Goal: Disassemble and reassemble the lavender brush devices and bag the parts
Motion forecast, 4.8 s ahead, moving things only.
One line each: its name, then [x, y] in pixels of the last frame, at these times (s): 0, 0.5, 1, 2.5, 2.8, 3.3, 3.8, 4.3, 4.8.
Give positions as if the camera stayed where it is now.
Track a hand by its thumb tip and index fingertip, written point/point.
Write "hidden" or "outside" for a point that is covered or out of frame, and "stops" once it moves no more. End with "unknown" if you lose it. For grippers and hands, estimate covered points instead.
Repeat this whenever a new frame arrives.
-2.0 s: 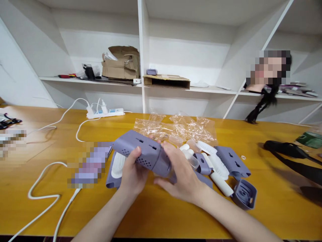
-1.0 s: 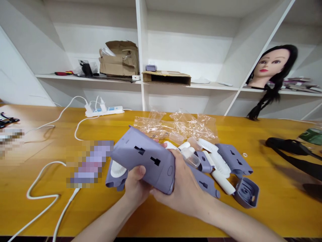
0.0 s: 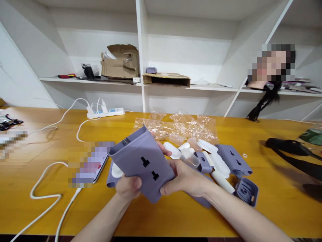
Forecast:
lavender brush body: [143, 163] [142, 168] [140, 147] [146, 149] [146, 152] [147, 150] [149, 146] [147, 146] [147, 142]
left hand: [143, 175]/[149, 138] [138, 177]/[147, 138] [156, 153]/[156, 142] [148, 167]/[154, 143] [149, 173]/[159, 147] [148, 167]/[155, 145] [154, 148]/[155, 143] [154, 150]/[154, 143] [156, 148]/[150, 142]
right hand: [161, 200]/[154, 179] [156, 208]/[155, 188] [165, 170]/[164, 152] [161, 179]/[157, 146] [163, 180]/[158, 147] [161, 179]/[159, 144] [159, 175]/[166, 136] [157, 177]/[168, 134] [181, 151]/[178, 148]

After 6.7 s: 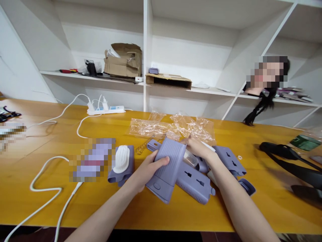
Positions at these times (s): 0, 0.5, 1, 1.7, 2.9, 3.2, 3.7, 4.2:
lavender brush body: [167, 169] [168, 156] [165, 175] [164, 176] [165, 177] [167, 175] [170, 174] [170, 176]
white ribbed roller: [187, 137] [188, 132] [198, 142] [191, 146] [189, 153] [184, 153] [191, 156] [192, 158]
left hand: [170, 157]/[170, 153] [169, 160]/[166, 145] [166, 167]/[170, 149] [168, 162]/[171, 150] [171, 166]/[173, 150] [171, 169]/[172, 150] [170, 175]/[171, 150] [171, 175]/[173, 151]
right hand: [184, 146]/[179, 149] [191, 135]/[185, 129] [193, 148]/[187, 127] [188, 148]/[179, 130] [189, 156]/[177, 138] [184, 162]/[175, 143] [187, 156]/[176, 144] [187, 159]/[177, 146]

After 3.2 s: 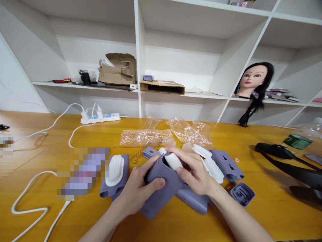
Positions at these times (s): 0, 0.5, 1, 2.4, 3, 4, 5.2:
lavender brush body: [161, 186] [165, 184] [164, 186] [166, 185] [145, 182] [141, 159] [144, 160]
white ribbed roller: [174, 163] [180, 167] [182, 168] [178, 165] [163, 141] [137, 130] [140, 130]
left hand: [165, 178]/[166, 158] [164, 185]/[165, 158] [165, 185]/[167, 159] [166, 181]/[166, 157] [154, 153]/[168, 167] [130, 150]/[143, 141] [133, 149]/[146, 142]
right hand: [178, 170]/[167, 150] [179, 164]/[168, 152] [180, 167]/[170, 154] [176, 174]/[165, 150] [166, 169]/[161, 141] [210, 159]/[208, 158] [204, 163]/[206, 160]

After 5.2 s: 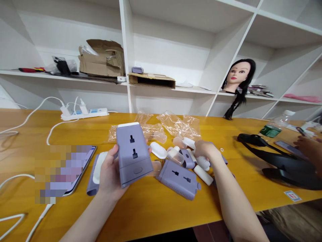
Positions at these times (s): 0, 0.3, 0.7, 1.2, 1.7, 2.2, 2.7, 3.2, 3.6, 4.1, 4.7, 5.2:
lavender brush body: [134, 155] [136, 155] [135, 156] [136, 156] [141, 159] [145, 161] [143, 166] [148, 170] [146, 165] [145, 166] [135, 165] [137, 166]
white ribbed roller: [128, 124] [130, 125] [131, 125] [131, 125] [138, 127] [143, 128] [142, 129] [144, 133] [143, 133] [146, 131] [135, 127] [145, 132]
white oval brush head: [203, 162] [203, 162] [203, 162] [204, 162] [187, 135] [162, 148] [151, 158] [153, 158] [149, 154] [149, 158] [138, 157] [140, 158]
left hand: [122, 144]/[136, 137] [123, 144]/[138, 137] [123, 144]/[139, 138] [124, 144]/[139, 138] [131, 146]/[145, 144] [137, 149]/[149, 147] [137, 152]/[143, 144] [143, 159]/[148, 150] [139, 150]/[150, 148] [137, 151]/[151, 148] [122, 150]/[138, 142] [137, 151]/[146, 145]
right hand: [194, 154]/[195, 151] [192, 151]/[194, 148] [197, 158]/[198, 155] [201, 162]/[198, 158] [189, 137]/[184, 128] [159, 154]/[162, 136] [151, 162]/[154, 142] [156, 154]/[156, 140] [154, 146]/[153, 136] [163, 139]/[159, 136] [173, 135]/[167, 131] [172, 142]/[168, 141]

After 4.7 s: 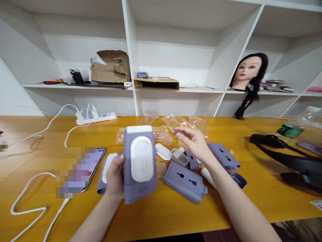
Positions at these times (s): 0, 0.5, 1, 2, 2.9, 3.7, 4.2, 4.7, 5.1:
lavender brush body: [139, 166] [142, 168] [151, 188] [152, 164] [172, 148] [186, 136] [188, 137] [179, 156] [170, 178]
white ribbed roller: [139, 129] [149, 134] [172, 154] [152, 136] [163, 125] hidden hidden hidden [144, 149]
white oval brush head: [142, 159] [145, 159] [157, 187] [154, 155] [173, 138] [190, 127] [192, 127] [180, 146] [167, 167]
clear plastic cap: [166, 139] [168, 141] [172, 151] [153, 134] [162, 124] hidden hidden hidden [142, 147]
clear plastic bag: [153, 134] [153, 134] [153, 134] [153, 134] [138, 135] [153, 137] [159, 139] [151, 132] [147, 129]
left hand: [127, 152]/[142, 144] [141, 152]/[151, 147] [153, 173]/[161, 159] [150, 148]/[159, 152] [130, 133]/[129, 133] [168, 161]/[164, 148] [148, 166]/[163, 141] [142, 139]/[148, 139] [133, 135]/[139, 133]
right hand: [176, 137]/[171, 133] [176, 143]/[172, 143] [169, 143]/[159, 138] [165, 142]/[160, 143] [175, 140]/[171, 130] [190, 130]/[189, 128] [191, 128]/[189, 126] unknown

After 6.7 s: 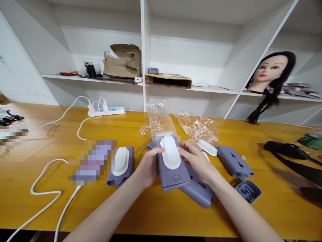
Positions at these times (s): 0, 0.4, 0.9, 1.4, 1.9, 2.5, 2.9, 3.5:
lavender brush body: [172, 163] [168, 162] [168, 160] [163, 148] [166, 138] [173, 139] [170, 137] [167, 138]
white oval brush head: [171, 152] [172, 153] [169, 150] [163, 138] [165, 129] [174, 131] [167, 128] [158, 133]
clear plastic bag: [161, 121] [166, 125] [169, 120] [161, 118] [164, 126] [172, 127] [170, 138] [170, 141]
left hand: [166, 148]/[172, 145] [168, 146]/[169, 142] [163, 149]/[171, 147] [156, 138]/[158, 131] [162, 140]/[156, 135] [167, 148]/[165, 136] [172, 154]/[174, 144] [168, 147]/[165, 147]
right hand: [176, 147]/[176, 149] [183, 141]/[181, 133] [182, 143]/[178, 143] [171, 174]/[176, 129] [172, 152]/[171, 139] [172, 154]/[177, 127] [180, 141]/[183, 133] [182, 144]/[185, 140]

